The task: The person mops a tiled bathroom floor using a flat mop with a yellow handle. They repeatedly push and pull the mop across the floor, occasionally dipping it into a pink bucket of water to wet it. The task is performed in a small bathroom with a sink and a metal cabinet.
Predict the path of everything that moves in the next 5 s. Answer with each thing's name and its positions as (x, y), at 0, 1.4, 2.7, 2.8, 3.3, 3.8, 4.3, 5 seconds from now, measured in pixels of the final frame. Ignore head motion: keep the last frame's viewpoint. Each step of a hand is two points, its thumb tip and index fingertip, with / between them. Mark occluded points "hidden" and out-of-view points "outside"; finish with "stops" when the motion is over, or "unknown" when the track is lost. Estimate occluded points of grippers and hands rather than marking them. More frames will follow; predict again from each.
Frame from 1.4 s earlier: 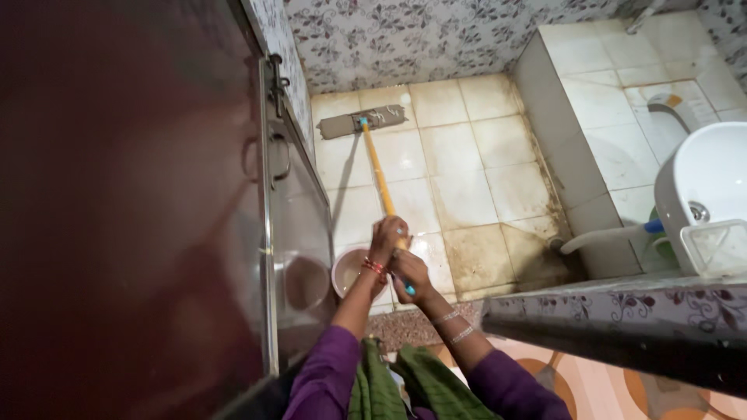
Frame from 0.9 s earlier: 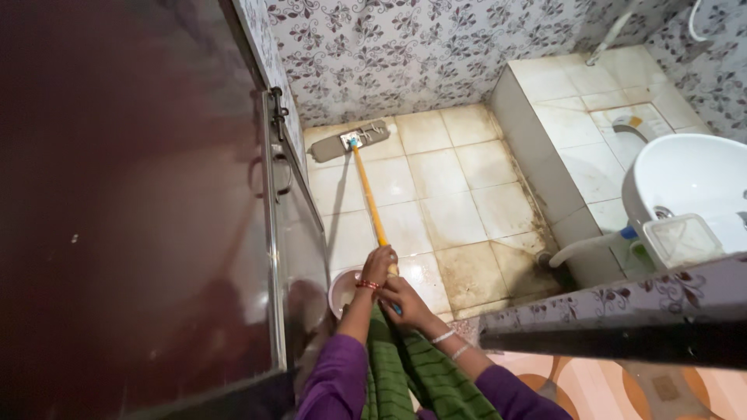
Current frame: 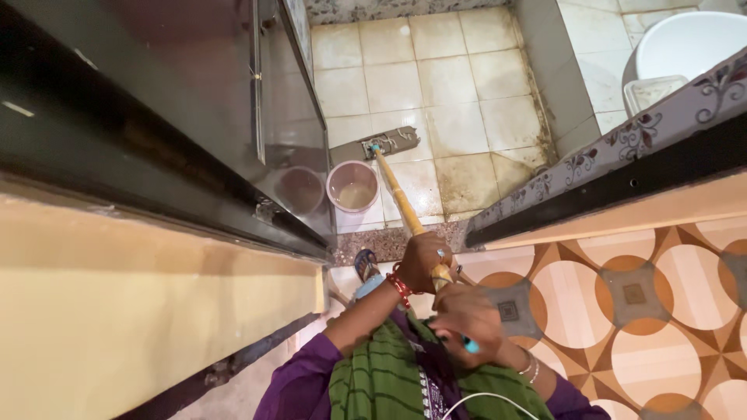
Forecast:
flat mop with yellow handle: (397, 192) (343, 46) (364, 108) (352, 83) (346, 41) (355, 86) (391, 194) (358, 76)
left hand: (459, 274)/(444, 269) (368, 131)/(370, 127) (435, 215)/(422, 209) (414, 185)/(402, 180) (360, 128)/(364, 120) (380, 178)/(382, 179) (470, 285)/(455, 275) (411, 166)/(400, 164)
right hand: (436, 330)/(436, 327) (348, 162)/(347, 155) (419, 255)/(421, 242) (394, 214)/(398, 208) (341, 149)/(341, 147) (361, 218)/(366, 211) (450, 363)/(455, 349) (382, 184)/(389, 187)

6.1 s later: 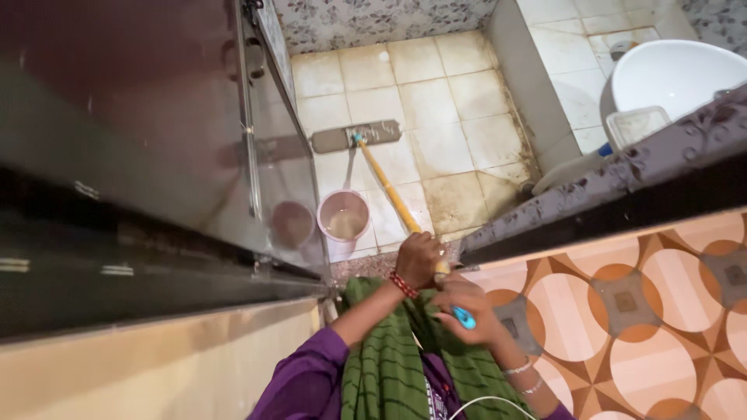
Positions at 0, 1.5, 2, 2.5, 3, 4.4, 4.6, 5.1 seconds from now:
flat mop with yellow handle: (385, 183) (338, 68) (345, 114) (379, 247) (360, 178) (373, 205) (384, 257) (378, 215)
left hand: (447, 261)/(437, 257) (364, 135)/(366, 134) (375, 196)/(372, 191) (438, 310)/(423, 302) (412, 266)/(398, 261) (412, 271)/(413, 268) (436, 317)/(436, 313) (449, 306)/(434, 294)
right hand: (435, 314)/(435, 302) (349, 156)/(348, 150) (354, 233)/(353, 223) (412, 377)/(414, 370) (388, 317)/(389, 308) (406, 323)/(398, 308) (430, 401)/(421, 381) (438, 373)/(441, 363)

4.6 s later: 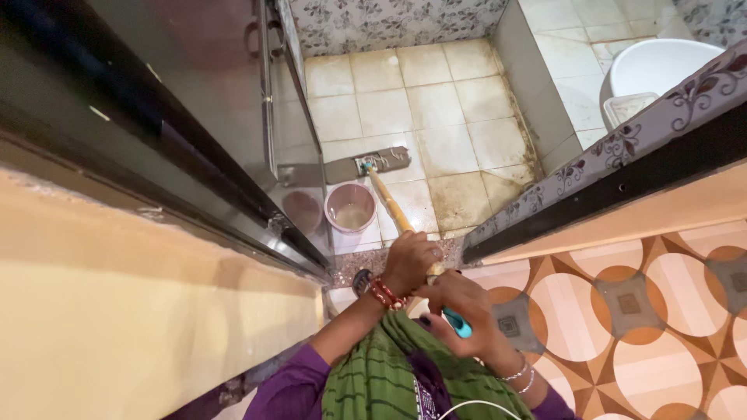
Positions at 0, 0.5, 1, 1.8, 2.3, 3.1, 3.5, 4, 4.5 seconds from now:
flat mop with yellow handle: (389, 199) (383, 160) (355, 64) (376, 93) (430, 187) (369, 81) (364, 60) (397, 142) (417, 208)
left hand: (438, 263)/(437, 260) (449, 249)/(435, 239) (396, 142)/(388, 139) (410, 167)/(404, 166) (500, 257)/(478, 253) (409, 155)/(400, 158) (382, 126)/(384, 129) (439, 214)/(431, 206) (495, 297)/(479, 286)
right hand: (429, 313)/(421, 295) (436, 277)/(440, 276) (375, 145)/(379, 145) (398, 190)/(397, 184) (491, 297)/(490, 295) (393, 167)/(393, 166) (363, 142)/(359, 136) (424, 248)/(419, 241) (502, 352)/(499, 348)

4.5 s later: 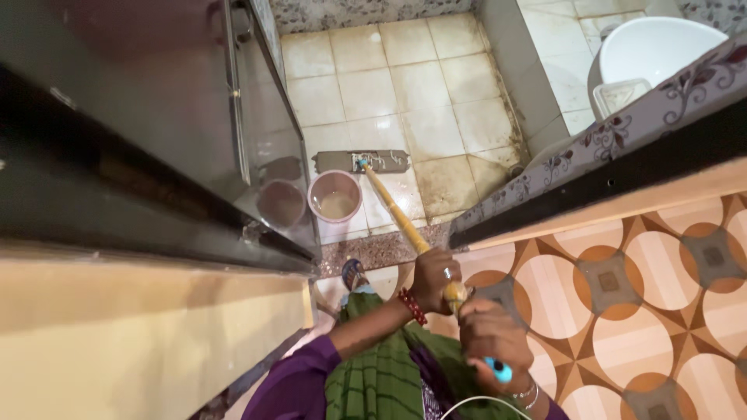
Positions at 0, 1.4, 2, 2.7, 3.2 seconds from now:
flat mop with yellow handle: (391, 204) (334, 72) (319, 70) (322, 28) (332, 65)
left hand: (471, 294)/(454, 283) (372, 164)/(366, 160) (375, 174)/(360, 170) (327, 121)/(322, 101) (358, 146)/(367, 126)
right hand: (470, 361)/(467, 354) (344, 196)/(345, 187) (340, 191)/(341, 189) (311, 108)/(311, 102) (341, 171)/(339, 164)

